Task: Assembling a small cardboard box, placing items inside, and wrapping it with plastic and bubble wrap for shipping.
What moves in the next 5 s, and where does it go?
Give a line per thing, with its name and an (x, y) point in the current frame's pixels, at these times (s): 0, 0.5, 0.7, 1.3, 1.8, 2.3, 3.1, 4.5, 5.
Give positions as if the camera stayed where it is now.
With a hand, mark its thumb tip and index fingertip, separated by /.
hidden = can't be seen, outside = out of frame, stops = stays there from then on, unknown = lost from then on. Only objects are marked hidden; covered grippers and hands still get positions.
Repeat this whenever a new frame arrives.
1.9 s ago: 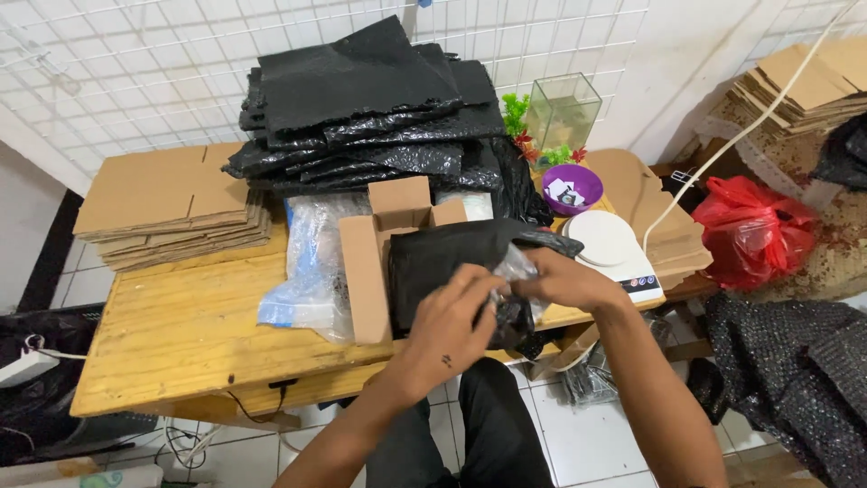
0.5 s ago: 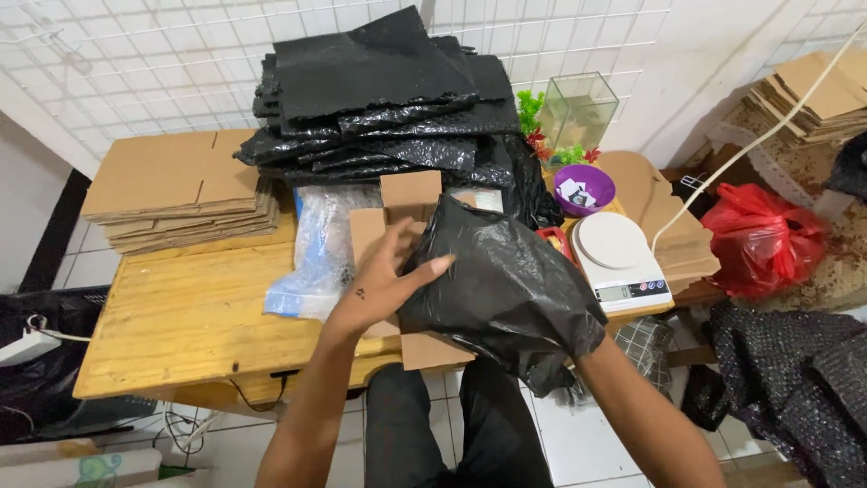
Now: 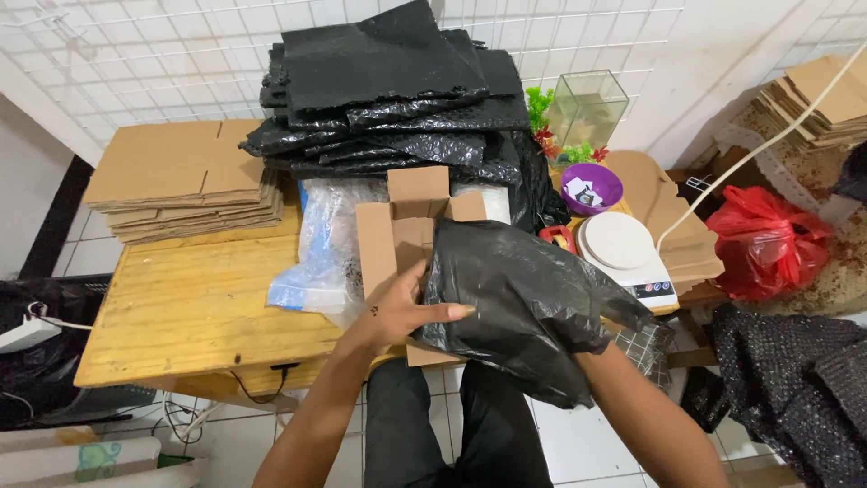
black plastic bag: (515, 301) (508, 298) (506, 301) (506, 305) (504, 308) (504, 308) (497, 299) (455, 269) (457, 244)
left hand: (469, 321)/(457, 268) (459, 290)/(443, 257) (452, 268)/(454, 263) (460, 289)/(451, 265) (466, 315)/(455, 276) (463, 318)/(453, 276) (457, 316)/(448, 276) (410, 295)/(399, 258) (422, 291)/(402, 254)
right hand: (556, 320)/(545, 309) (553, 322)/(541, 310) (550, 322)/(539, 309) (546, 321)/(537, 306) (541, 317)/(532, 302) (537, 316)/(530, 298) (535, 314)/(530, 293) (561, 279)/(551, 265) (578, 227)/(582, 213)

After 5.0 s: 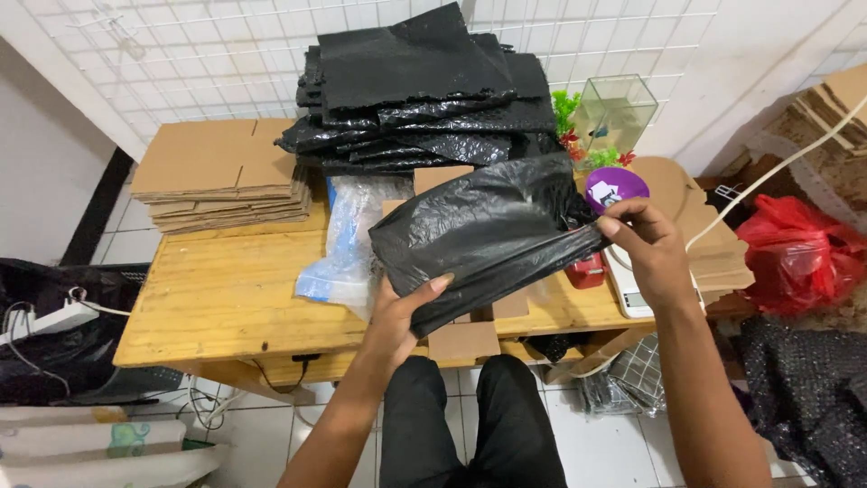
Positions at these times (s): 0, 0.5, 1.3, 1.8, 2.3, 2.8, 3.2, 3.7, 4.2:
black plastic bag: (481, 237) (472, 196) (468, 197) (471, 203) (470, 243) (460, 281) (457, 269) (463, 260) (454, 263)
left hand: (446, 280)/(427, 245) (472, 252)/(430, 218) (428, 261)/(425, 234) (403, 257)/(410, 235) (443, 284)/(441, 242) (434, 317)/(441, 250) (383, 317)/(420, 228) (454, 315)/(445, 263) (450, 287)/(445, 251)
right hand: (603, 224)/(607, 210) (519, 276)/(502, 260) (486, 247)/(473, 234) (496, 246)/(484, 232) (489, 257)/(477, 257) (497, 253)/(485, 257) (503, 236)/(491, 235) (502, 223)/(493, 225) (492, 230)/(489, 233)

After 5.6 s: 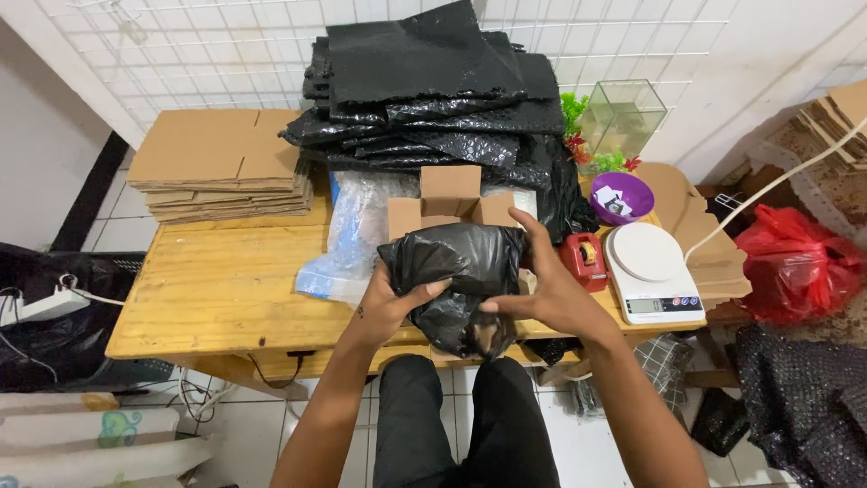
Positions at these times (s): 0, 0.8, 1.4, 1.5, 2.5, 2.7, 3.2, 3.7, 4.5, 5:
black plastic bag: (458, 271) (470, 275) (472, 277) (473, 280) (458, 258) (456, 258) (458, 262) (466, 250) (458, 259) (452, 257)
left hand: (441, 282)/(438, 241) (458, 290)/(451, 243) (454, 286)/(449, 249) (453, 287)/(453, 255) (425, 263)/(418, 221) (426, 263)/(416, 221) (428, 265)/(418, 211) (421, 257)/(441, 242) (446, 257)/(414, 199) (447, 251)/(431, 203)
right hand: (488, 311)/(514, 206) (509, 296)/(520, 221) (504, 278)/(505, 246) (502, 274)/(502, 248) (514, 251)/(493, 222) (524, 259)/(487, 218) (488, 279)/(487, 237) (499, 260)/(505, 235) (480, 269)/(484, 233) (459, 253)/(452, 232)

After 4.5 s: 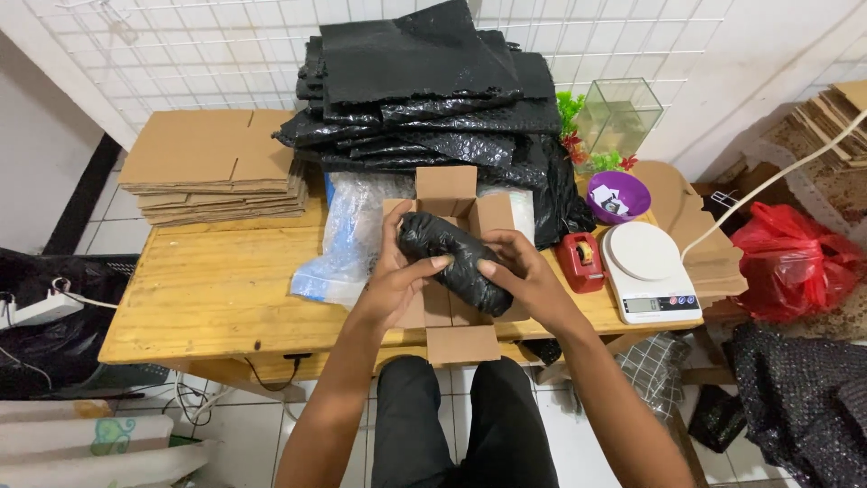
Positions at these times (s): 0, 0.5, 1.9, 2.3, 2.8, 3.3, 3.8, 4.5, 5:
black plastic bag: (455, 262) (449, 259) (438, 271) (437, 272) (435, 275) (445, 286) (440, 288) (442, 285) (449, 274)
left hand: (443, 260)/(411, 201) (444, 253)/(428, 205) (408, 269)/(408, 241) (412, 272)/(411, 242) (412, 271)/(410, 242) (414, 273)/(411, 245) (417, 273)/(413, 245) (425, 270)/(415, 243) (445, 263)/(424, 231)
right hand: (478, 271)/(481, 235) (456, 256)/(450, 234) (458, 253)/(464, 243) (459, 255)/(456, 239) (453, 237)/(453, 235) (428, 241)/(448, 235) (429, 236)/(451, 224) (440, 231)/(449, 230) (570, 190)/(567, 183)

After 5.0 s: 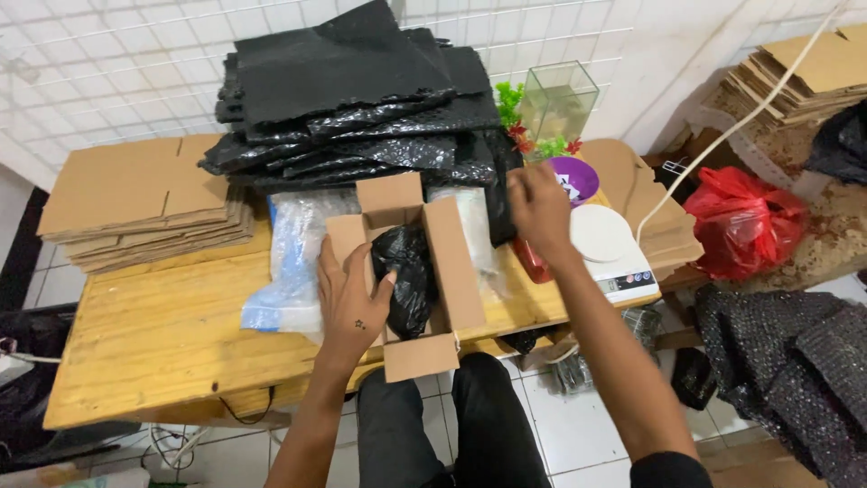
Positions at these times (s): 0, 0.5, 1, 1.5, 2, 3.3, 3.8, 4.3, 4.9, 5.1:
small round sticker: hidden hidden hidden hidden hidden (409, 261) (399, 277) (402, 282) (397, 285) (396, 286)
left hand: (393, 275)/(369, 245) (406, 281)/(386, 252) (409, 279)/(390, 254) (412, 281)/(393, 257) (409, 284)/(392, 261) (403, 253)/(406, 255) (391, 268)/(387, 254) (388, 266)/(390, 260) (362, 276)/(350, 263) (368, 280)/(355, 264)
right hand: (513, 183)/(510, 176) (559, 181)/(566, 182) (558, 181)/(549, 178) (554, 169)/(543, 165) (522, 195)/(521, 197) (417, 263)/(409, 242) (403, 276)/(399, 262) (400, 271)/(398, 270) (402, 272)/(409, 274) (403, 273)/(412, 274)

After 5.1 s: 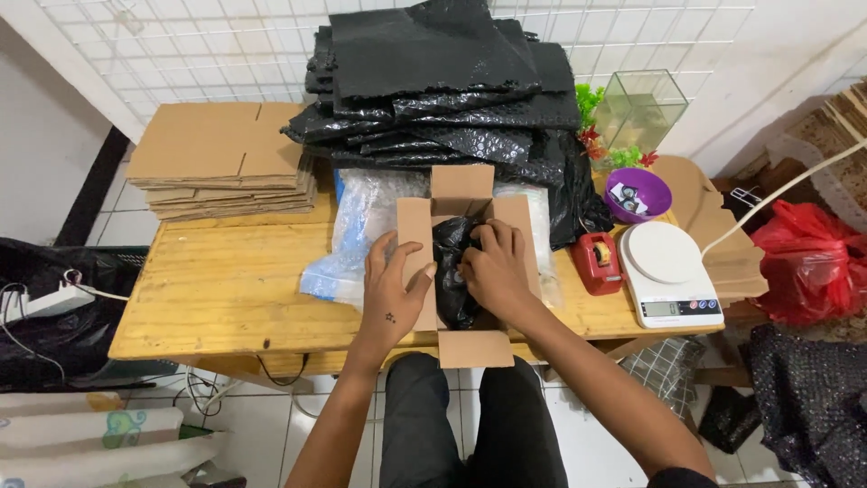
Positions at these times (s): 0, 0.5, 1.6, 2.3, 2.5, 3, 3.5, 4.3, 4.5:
left hand: (434, 266)/(421, 249) (431, 269)/(416, 244) (438, 267)/(422, 224) (475, 236)/(464, 216) (471, 214)/(466, 204) (459, 200)/(456, 211) (458, 190)/(453, 205) (467, 216)/(460, 218) (461, 226)/(469, 209)
right hand: (461, 265)/(469, 267) (478, 246)/(488, 231) (484, 230)/(480, 225) (512, 228)/(515, 186) (513, 238)/(531, 190) (502, 246)/(504, 206) (493, 254)/(482, 224) (472, 267)/(465, 245) (472, 268)/(467, 245)

